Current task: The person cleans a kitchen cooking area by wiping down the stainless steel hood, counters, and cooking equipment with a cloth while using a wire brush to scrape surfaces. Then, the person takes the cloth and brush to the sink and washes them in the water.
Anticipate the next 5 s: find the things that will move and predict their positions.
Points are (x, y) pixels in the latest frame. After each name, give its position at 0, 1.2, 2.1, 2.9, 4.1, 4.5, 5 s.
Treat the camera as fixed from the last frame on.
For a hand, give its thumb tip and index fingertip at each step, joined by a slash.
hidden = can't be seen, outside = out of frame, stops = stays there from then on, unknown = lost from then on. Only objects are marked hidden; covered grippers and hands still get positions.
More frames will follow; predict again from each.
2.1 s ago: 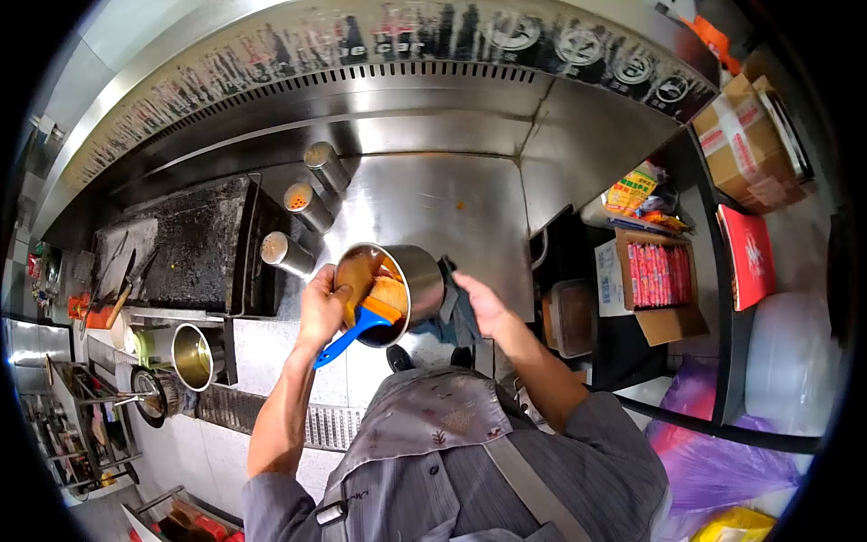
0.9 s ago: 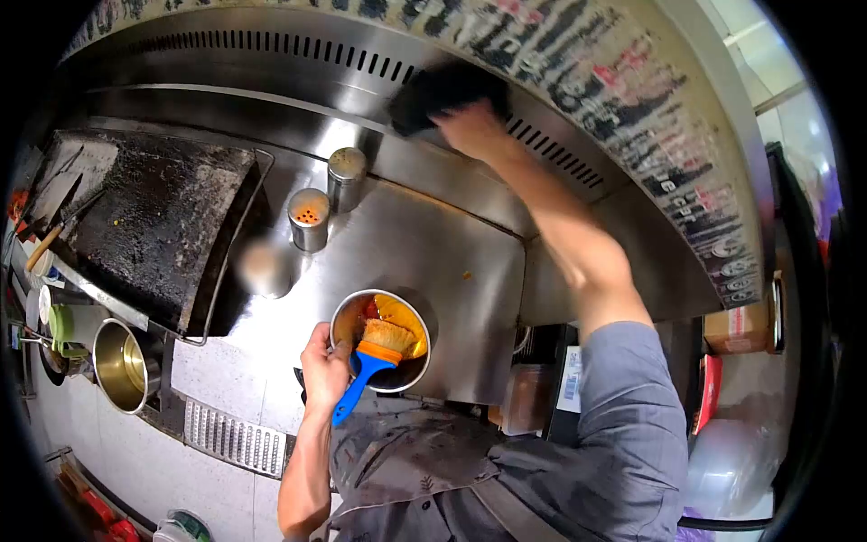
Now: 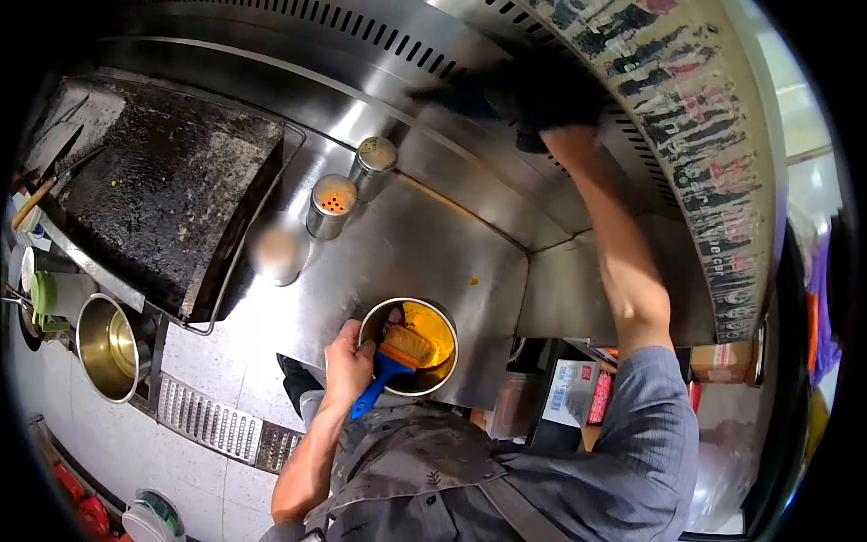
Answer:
steel sauce pot with blue-handled brush: (408, 347) (418, 354) (430, 361) (392, 350) (382, 367) (362, 364) (370, 379)
dark teal cloth: (528, 95) (535, 212) (561, 238) (527, 223) (495, 260) (404, 310) (477, 268)
left hand: (367, 339)/(369, 328) (381, 346)/(385, 339) (396, 354)/(401, 348) (356, 349)/(358, 342) (349, 369)/(352, 361) (325, 367)/(328, 364) (336, 389)/(337, 384)
right hand: (541, 119)/(534, 98) (531, 212)/(529, 222) (559, 245)/(559, 248) (542, 231)/(545, 231) (487, 261)/(505, 260) (392, 320)/(397, 316) (454, 267)/(474, 265)

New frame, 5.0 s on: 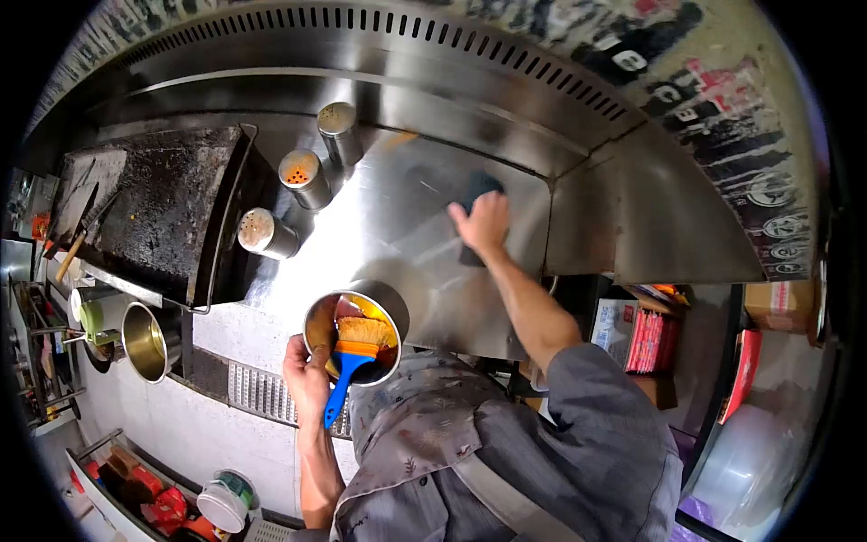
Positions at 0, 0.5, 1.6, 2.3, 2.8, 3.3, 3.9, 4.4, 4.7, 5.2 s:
steel sauce pot with blue-handled brush: (355, 335) (340, 332) (363, 314) (392, 301) (384, 308) (366, 292) (437, 254) (531, 219) (537, 221) (537, 221)
dark teal cloth: (480, 206) (466, 214) (491, 278) (516, 260) (574, 195) (494, 269) (516, 329) (510, 329) (493, 309) (350, 240)
left hand: (322, 347)/(322, 343) (308, 348)/(308, 344) (329, 328)/(331, 323) (357, 302)/(358, 300) (348, 309)/(349, 307) (330, 300)/(331, 296) (404, 257)/(407, 251) (511, 214)/(505, 206) (445, 255)/(440, 253) (279, 236)/(238, 224)
right hand: (452, 209)/(477, 204) (458, 217)/(471, 207) (483, 280)/(499, 271) (520, 258)/(523, 253) (553, 196)/(555, 188) (486, 280)/(488, 267) (506, 347)/(519, 334) (500, 346)/(513, 335) (480, 329)/(491, 320) (341, 264)/(349, 248)

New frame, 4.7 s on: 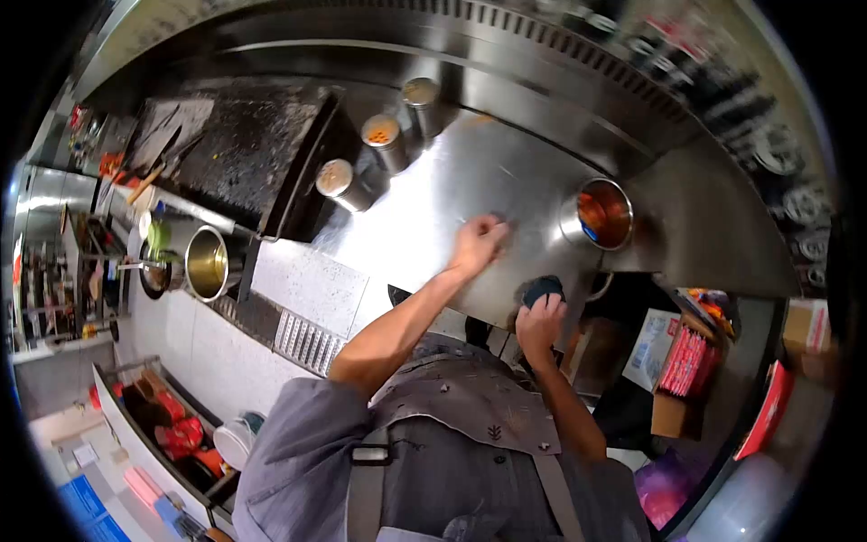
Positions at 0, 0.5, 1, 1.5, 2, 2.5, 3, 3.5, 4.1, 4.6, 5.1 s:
dark teal cloth: (543, 293) (420, 203) (429, 211) (348, 258) (512, 319) (575, 351) (517, 281) (436, 245) (468, 177) (407, 178) (440, 197)
steel shaker with pale speckled lid: (343, 184) (341, 177) (329, 258) (303, 337) (367, 281) (551, 176) stops
steel shaker with orange-stained holes: (385, 140) (385, 140) (385, 140) (385, 140) (385, 140) (385, 140) (385, 140) (385, 140) (388, 135) (360, 155) (334, 200)
left hand: (505, 227)/(501, 226) (354, 185)/(318, 172) (345, 260)/(310, 241) (314, 340)/(278, 331) (388, 289)/(346, 263) (567, 197)/(540, 156) (493, 238)/(500, 250) (417, 240)/(437, 235) (403, 144)/(360, 114) (374, 157)/(351, 140) (354, 203)/(318, 182)
right hand: (528, 309)/(540, 303) (409, 223)/(418, 210) (417, 232)/(427, 220) (359, 281)/(354, 272) (515, 344)/(515, 335) (567, 348)/(571, 334) (535, 272)/(514, 268) (440, 244)/(443, 202) (455, 188)/(474, 158) (409, 163)/(411, 156) (457, 178)/(444, 180)

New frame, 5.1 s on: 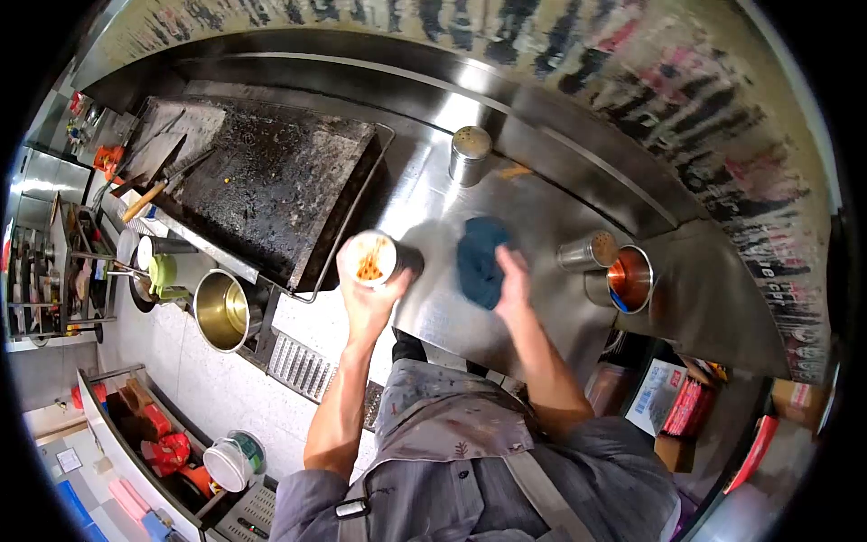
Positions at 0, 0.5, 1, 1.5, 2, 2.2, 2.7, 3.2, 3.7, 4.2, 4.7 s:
dark teal cloth: (484, 260) (390, 204) (495, 222) (496, 191) (500, 199) (500, 199) (500, 199) (500, 199) (500, 199) (500, 199) (429, 148)
steel shaker with orange-stained holes: (377, 259) (343, 323) (385, 307) (363, 309) (362, 304) (371, 305) (372, 324) (454, 317) (587, 313) stops
steel shaker with greenish-brown lid: (469, 153) (469, 153) (469, 153) (469, 153) (448, 160) (504, 169) (518, 185) (560, 319) (605, 345) stops
left hand: (408, 273)/(365, 242) (369, 333)/(324, 304) (417, 324)/(368, 279) (392, 324)/(346, 284) (391, 319)/(347, 282) (399, 322)/(359, 286) (399, 339)/(361, 307) (481, 341)/(447, 295) (590, 336)/(586, 291) (497, 309)/(489, 280) (389, 285)/(375, 264)
right hand: (505, 245)/(487, 241) (388, 232)/(385, 209) (500, 228)/(509, 208) (477, 190)/(506, 158) (454, 167)/(463, 125) (503, 172)/(508, 131) (511, 187)/(533, 156) (556, 329)/(588, 293) (595, 355)/(638, 333) (498, 226)/(527, 191) (427, 165)/(436, 140)

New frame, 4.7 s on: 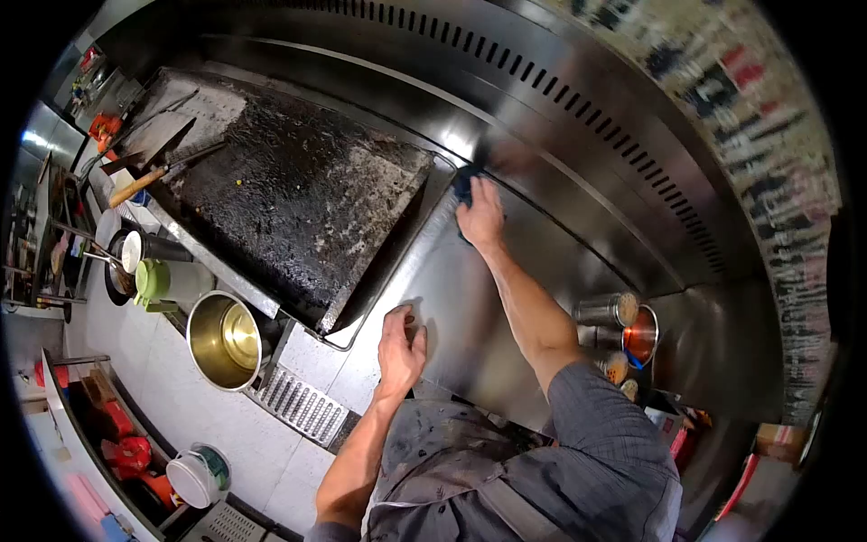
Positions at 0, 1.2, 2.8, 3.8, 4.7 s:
dark teal cloth: (469, 187) (363, 380) (386, 303) (574, 214) (650, 206)
left hand: (422, 333)/(409, 308) (424, 402)/(422, 394) (420, 427)/(420, 419) (471, 405)/(471, 398) (471, 363)/(473, 356)
right hand: (465, 205)/(477, 180) (379, 377)/(365, 365) (373, 322)/(371, 318) (585, 245)/(575, 232) (649, 226)/(643, 211)

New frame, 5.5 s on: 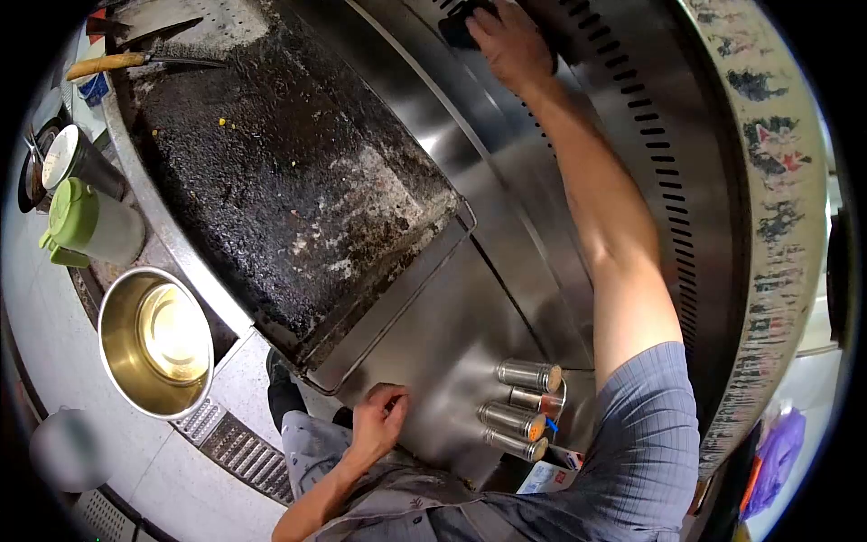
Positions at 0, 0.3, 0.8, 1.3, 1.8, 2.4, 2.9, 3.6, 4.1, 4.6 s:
dark teal cloth: (485, 27) (457, 119) (503, 185) (426, 123) (456, 227) (449, 235) (334, 363) outside hidden hidden
left hand: (405, 401)/(406, 393) (415, 402)/(416, 395) (407, 390)/(408, 382) (425, 382)/(426, 376) (418, 425)/(419, 420) (376, 450)/(377, 446) (383, 487)/(384, 481) outside/(230, 529) unknown
right hand: (485, 35)/(477, 13) (465, 139)/(453, 119) (482, 205)/(470, 192) (402, 135)/(404, 132) (443, 249)/(439, 230) (432, 251)/(433, 234) (326, 390)/(315, 374) outside unknown

